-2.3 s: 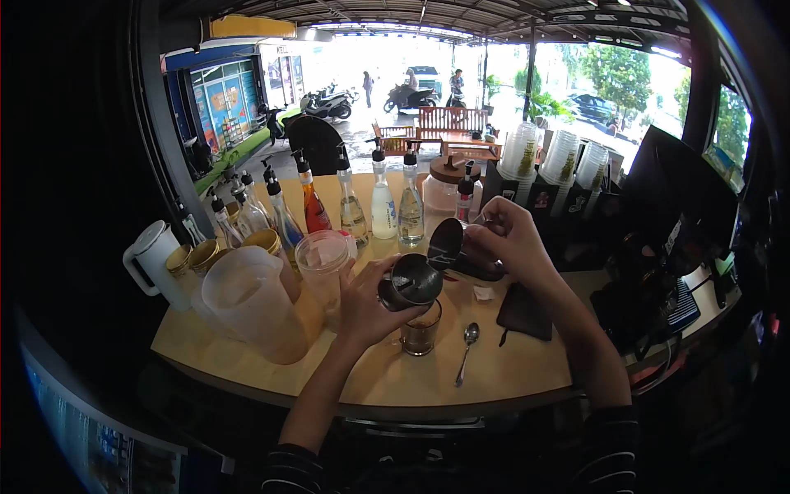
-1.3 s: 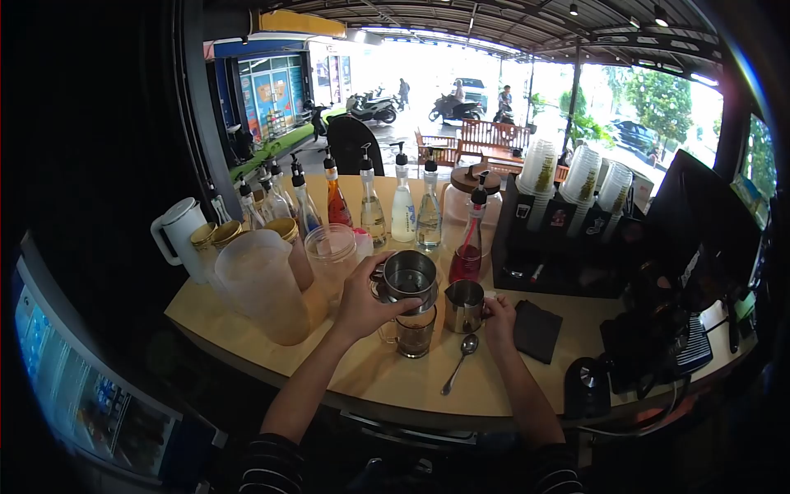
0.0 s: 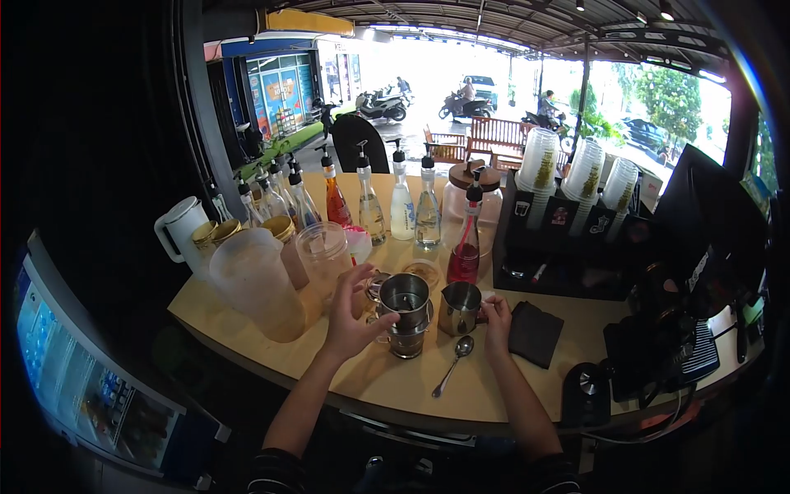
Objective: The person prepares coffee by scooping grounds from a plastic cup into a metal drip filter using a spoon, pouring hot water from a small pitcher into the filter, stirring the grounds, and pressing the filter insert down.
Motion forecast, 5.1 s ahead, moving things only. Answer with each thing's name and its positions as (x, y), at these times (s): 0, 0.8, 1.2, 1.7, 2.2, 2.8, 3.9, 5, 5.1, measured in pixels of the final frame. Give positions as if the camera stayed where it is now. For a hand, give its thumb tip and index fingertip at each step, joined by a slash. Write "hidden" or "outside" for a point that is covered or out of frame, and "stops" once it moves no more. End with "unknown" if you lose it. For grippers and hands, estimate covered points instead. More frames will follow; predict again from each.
clear plastic cup of coffee grounds: (327, 263) (328, 269) (332, 288) (342, 298) (339, 301) (334, 295) (339, 285) (331, 278) (330, 278)
white plastic spoon: hidden hidden hidden hidden hidden hidden (327, 276) (356, 255) (380, 256)
left hand: (399, 317)/(373, 270) (351, 299)/(318, 262) (344, 313)/(315, 276) (353, 320)/(313, 278) (351, 321)/(311, 279) (348, 320)/(308, 278) (345, 316)/(309, 278) (349, 318)/(318, 282) (349, 316)/(320, 281)
right hand: (483, 302)/(487, 302) (443, 302)/(457, 280) (320, 292)/(312, 283) (346, 310)/(344, 302) (332, 315)/(335, 308) (319, 311)/(319, 306) (340, 281)/(339, 273) (386, 258)/(386, 255) (407, 263)/(410, 257)

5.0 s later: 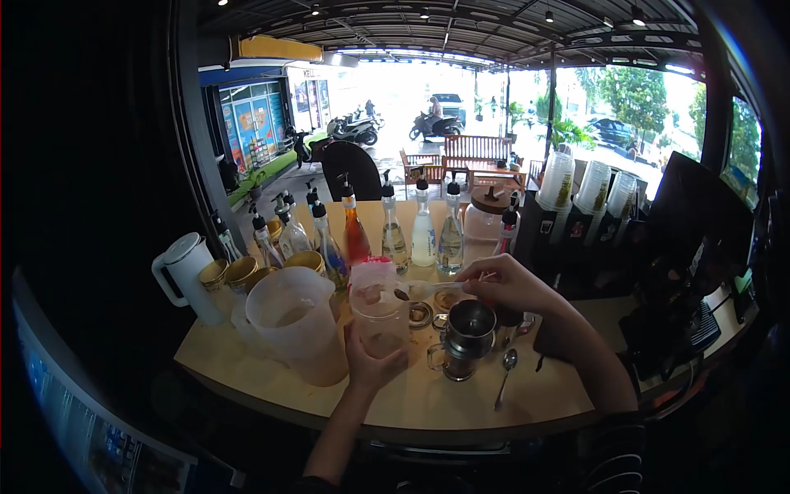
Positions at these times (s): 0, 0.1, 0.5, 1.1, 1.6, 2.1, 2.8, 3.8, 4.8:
white plastic spoon: (430, 288) (452, 286) (512, 303) (506, 304) (511, 308) (498, 323) (515, 312) (500, 304) hidden
right hand: (465, 288)/(458, 285) (483, 290)/(479, 284) (537, 313)/(534, 303) (530, 313)/(527, 302) (536, 318)/(534, 308) (524, 338)/(519, 323) (537, 327)/(535, 314) (527, 317)/(519, 306) (421, 271)/(403, 262)

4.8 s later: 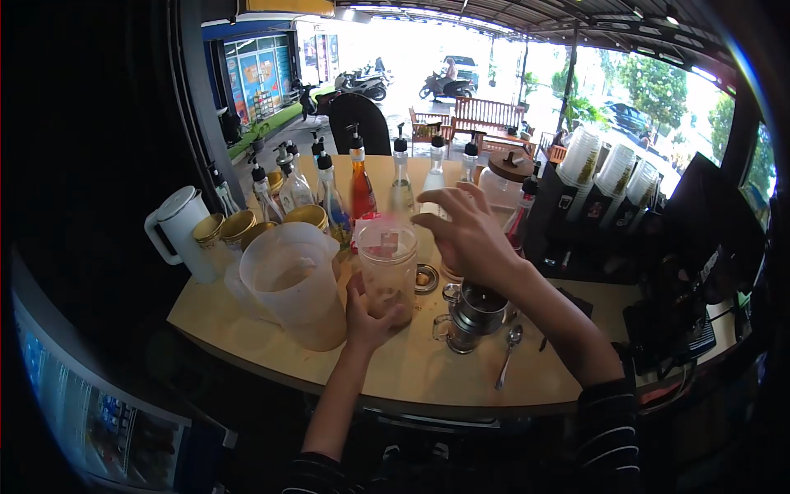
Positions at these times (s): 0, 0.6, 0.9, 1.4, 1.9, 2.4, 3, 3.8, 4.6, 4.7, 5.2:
small steel pitcher: (521, 296) (521, 296) (524, 299) (540, 305) (568, 283) (558, 271) (549, 268) (559, 269) (554, 260) (554, 261) (539, 276)
left hand: (402, 308)/(362, 272) (469, 326)/(422, 272) (475, 329)/(452, 274) (479, 328)/(460, 283) unknown
right hand: (438, 236)/(419, 224) (533, 297)/(531, 292) (531, 297)/(529, 298) (546, 298)/(547, 301) (566, 267)/(577, 270) (542, 252)/(557, 246) (533, 249)/(549, 242) (537, 246)/(557, 244) (535, 235)/(547, 231) (536, 236)/(548, 232) (539, 251)/(549, 256)

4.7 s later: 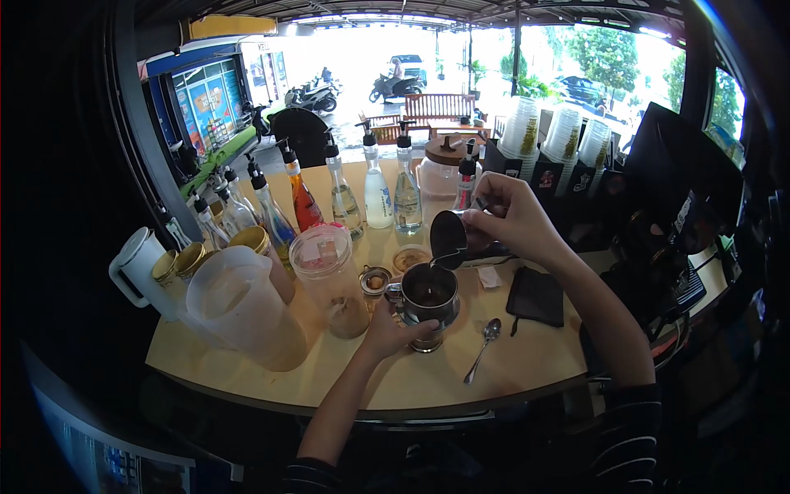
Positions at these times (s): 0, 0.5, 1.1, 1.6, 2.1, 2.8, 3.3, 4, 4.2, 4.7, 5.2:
small steel pitcher: (462, 240) (466, 261) (450, 274) (448, 268) (448, 268) (448, 268) (448, 268) (448, 268) (448, 268) (448, 268) hidden
metal spoon: (483, 347) (483, 347) (483, 347) (478, 358) (515, 266) (438, 274) stops
right hand: (469, 217)/(483, 209) (484, 232)/(496, 236) (467, 263)/(472, 266) (485, 354)/(483, 353) (508, 272)/(516, 261) (447, 272)/(447, 271) (453, 283)/(451, 279) (449, 280)/(447, 276) stops

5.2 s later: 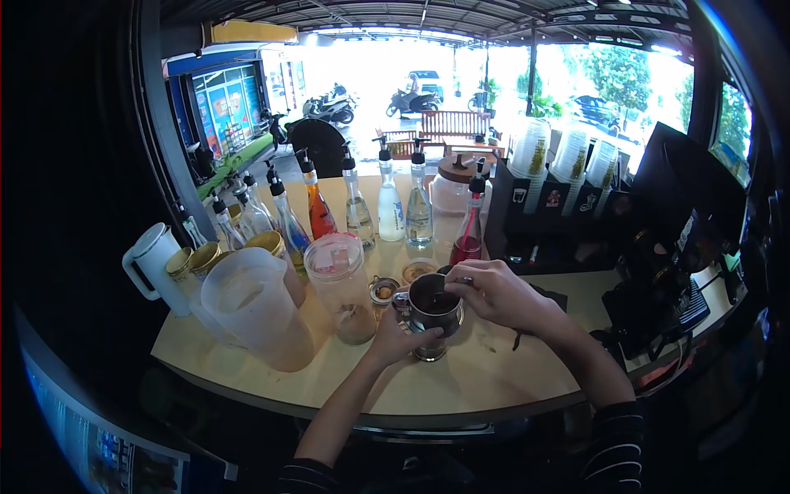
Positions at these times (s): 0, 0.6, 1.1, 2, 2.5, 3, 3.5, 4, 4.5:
metal spoon: (446, 289) (445, 288) (448, 282) (447, 286) (447, 285) (448, 288) (452, 285) (460, 275) (454, 294)
right hand: (451, 292)/(447, 284) (453, 287)/(449, 281) (451, 286)/(450, 280) (456, 286)/(452, 283) (454, 285)/(454, 280) (455, 292)/(451, 283) (460, 286)/(455, 283) (465, 279)/(462, 270) (461, 292)/(455, 288)

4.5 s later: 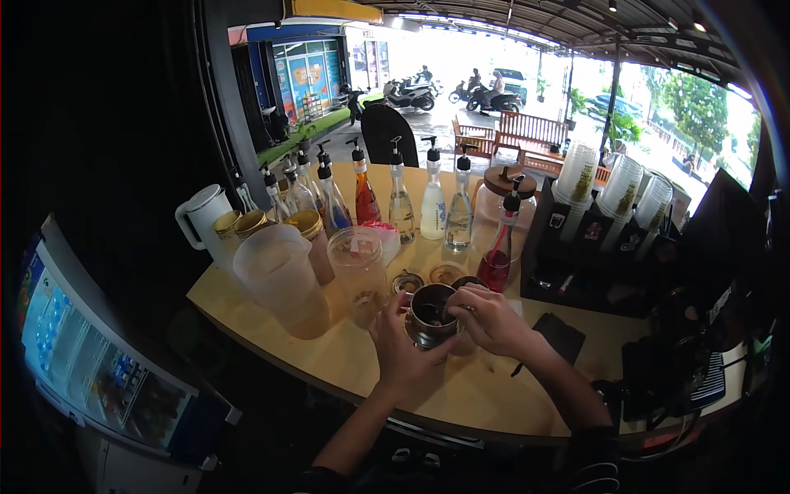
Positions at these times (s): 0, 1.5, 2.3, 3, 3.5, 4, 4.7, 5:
metal drip coffee filter: (433, 314) (436, 296) (438, 296) (435, 296) (434, 299) (433, 297) stops
metal spoon: (447, 309) (461, 304) (465, 299) (460, 297) (455, 302) (447, 303) (435, 275) (430, 283)
left hand: (455, 339)/(402, 294) (448, 324)/(411, 264) (447, 324)/(418, 267) (454, 323)/(410, 272) (449, 327)/(409, 272) (432, 323)/(426, 265) (433, 320)/(429, 263) (441, 322)/(422, 265)
right hand: (454, 310)/(450, 303) (474, 304)/(467, 299) (478, 292)/(474, 288) (468, 301)/(467, 297) (463, 302)/(461, 299) (461, 302)/(454, 300) (432, 274)/(448, 271) (431, 277)/(436, 283)

